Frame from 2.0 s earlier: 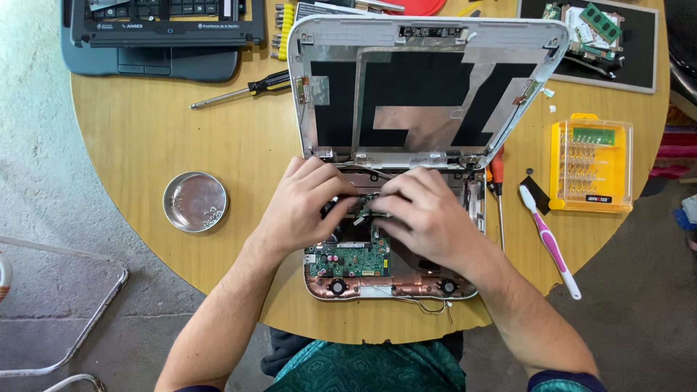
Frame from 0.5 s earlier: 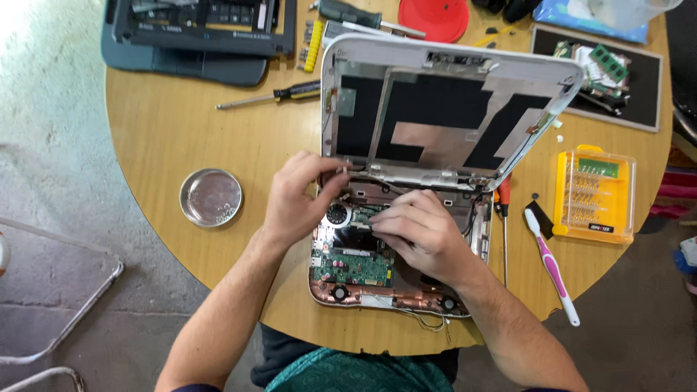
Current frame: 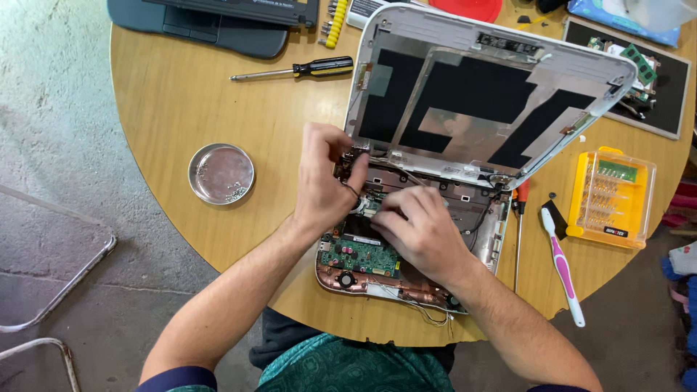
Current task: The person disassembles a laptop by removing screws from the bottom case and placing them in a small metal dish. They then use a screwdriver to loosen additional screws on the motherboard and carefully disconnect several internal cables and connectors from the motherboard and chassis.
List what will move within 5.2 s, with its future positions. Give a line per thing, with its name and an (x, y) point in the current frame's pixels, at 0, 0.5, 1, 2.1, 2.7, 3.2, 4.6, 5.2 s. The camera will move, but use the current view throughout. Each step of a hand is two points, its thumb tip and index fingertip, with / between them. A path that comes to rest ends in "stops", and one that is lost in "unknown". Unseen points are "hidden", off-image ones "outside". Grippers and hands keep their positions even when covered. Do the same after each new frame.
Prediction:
thin black internal cable: (353, 191) (353, 180) (357, 182) (361, 188) (369, 200) (372, 201) (355, 170) (370, 186)
left hand: (363, 154)/(349, 141) (363, 153)/(358, 129) (368, 158)/(359, 132) (349, 207)/(344, 98) (369, 195)/(363, 190) (370, 194)/(362, 190) (341, 147)/(344, 129) (364, 204)/(356, 203)
right hand: (375, 221)/(379, 219) (371, 217)/(379, 209) (368, 212)/(379, 214) (369, 231)/(369, 214) (375, 207)/(381, 202) (375, 210)/(384, 206) (377, 205)/(372, 182) (379, 192)/(376, 183)

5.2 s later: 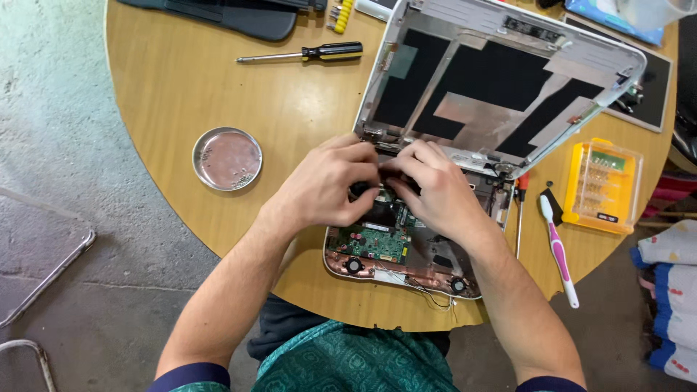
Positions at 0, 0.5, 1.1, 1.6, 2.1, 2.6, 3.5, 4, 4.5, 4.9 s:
thin black internal cable: (382, 174) (380, 173) (384, 172) (384, 177) (397, 186) (390, 182) (373, 174) (377, 176) stops
left hand: (377, 192)/(370, 191) (369, 176)/(368, 170) (376, 170)/(373, 165) (369, 179)/(368, 172) (378, 185)/(376, 180) (379, 182)/(374, 177) (365, 177)/(361, 173) (363, 178)/(362, 174) stops
right hand: (390, 181)/(388, 171) (390, 193)/(391, 178) (391, 181)/(397, 175) (399, 186)/(398, 181) (458, 167)/(451, 168) (414, 180)/(409, 179) (385, 173)/(392, 183) (388, 185)/(392, 181) stops

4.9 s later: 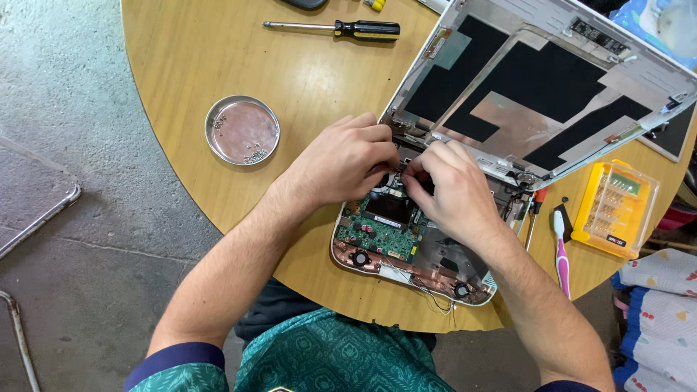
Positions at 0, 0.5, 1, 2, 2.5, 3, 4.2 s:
thin black internal cable: (400, 171) (401, 177) (394, 166) (405, 159) (391, 149) (402, 161) (387, 155)
left hand: (384, 170)/(385, 169) (384, 176)/(385, 178) (378, 151)/(384, 141) (390, 135)/(384, 101) (389, 141)/(391, 110) (391, 142)/(390, 112) (388, 148)/(395, 113)
right hand: (407, 179)/(414, 174) (404, 182)/(413, 178) (408, 180)/(414, 176) (421, 180)/(421, 167) (402, 173)/(402, 150) (410, 187)/(399, 176) (397, 166)/(395, 163)

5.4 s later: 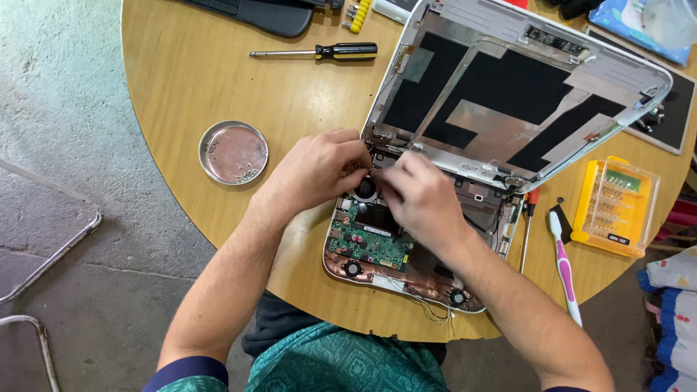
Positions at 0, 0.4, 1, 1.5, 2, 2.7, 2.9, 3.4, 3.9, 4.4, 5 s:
thin black internal cable: (371, 171) (374, 171) (375, 171) (381, 167) (375, 168) (390, 177) (390, 181) (383, 174) (372, 170) (387, 178) (396, 183)
left hand: (363, 175)/(355, 168) (358, 180)/(355, 178) (361, 174)/(359, 174) (360, 173)/(366, 165) (355, 158)/(359, 156) (363, 172)/(367, 170) (360, 177)/(367, 171) (359, 174)/(365, 172) (354, 170)/(359, 164) (365, 175)/(359, 170) (352, 155)/(357, 138)
right hand: (384, 182)/(384, 179) (387, 194)/(384, 181) (379, 199)/(383, 180) (381, 189)/(386, 173) (382, 199)/(385, 176) (418, 213)/(424, 184) (451, 239)/(457, 223) (383, 210)/(390, 185) (372, 204)/(380, 181) (415, 231)/(420, 191) (526, 273)/(528, 271)

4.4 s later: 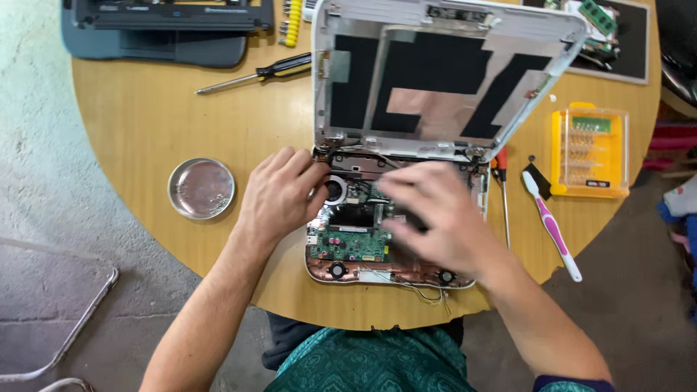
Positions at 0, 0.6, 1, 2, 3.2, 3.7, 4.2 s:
grey display cable with blue-tabbed connector: (381, 158) (381, 158) (381, 158) (379, 160) (386, 132) (384, 141) (390, 141)
left hand: (328, 180)/(322, 177) (311, 164)/(310, 147) (329, 153)/(317, 136) (330, 151)/(317, 136) (330, 155)/(320, 140) stops
right hand: (382, 223)/(377, 185) (507, 239)/(509, 236) (481, 227)/(482, 225) (414, 178)/(415, 163) (428, 105)/(446, 88) (428, 126)/(452, 108) (442, 125)/(430, 127)

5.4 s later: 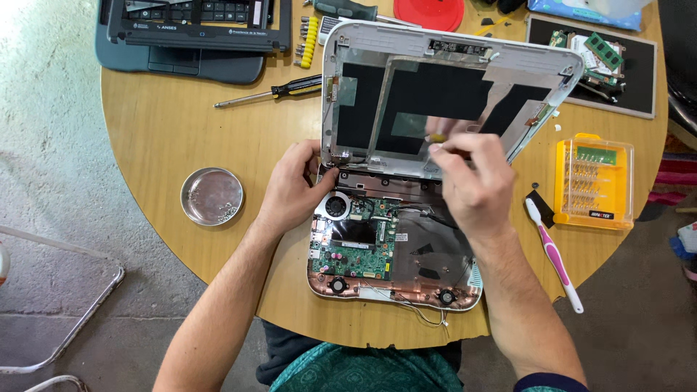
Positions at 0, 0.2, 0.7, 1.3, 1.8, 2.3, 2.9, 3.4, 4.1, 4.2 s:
right hand: (441, 144)/(434, 153) (451, 138)/(441, 148) (449, 157)/(441, 166) (452, 152)/(447, 159) (477, 153)/(460, 153) (466, 160)/(449, 152) (443, 163)/(446, 161) (449, 152)/(444, 151) (451, 146)/(440, 153) (453, 146)/(442, 152)

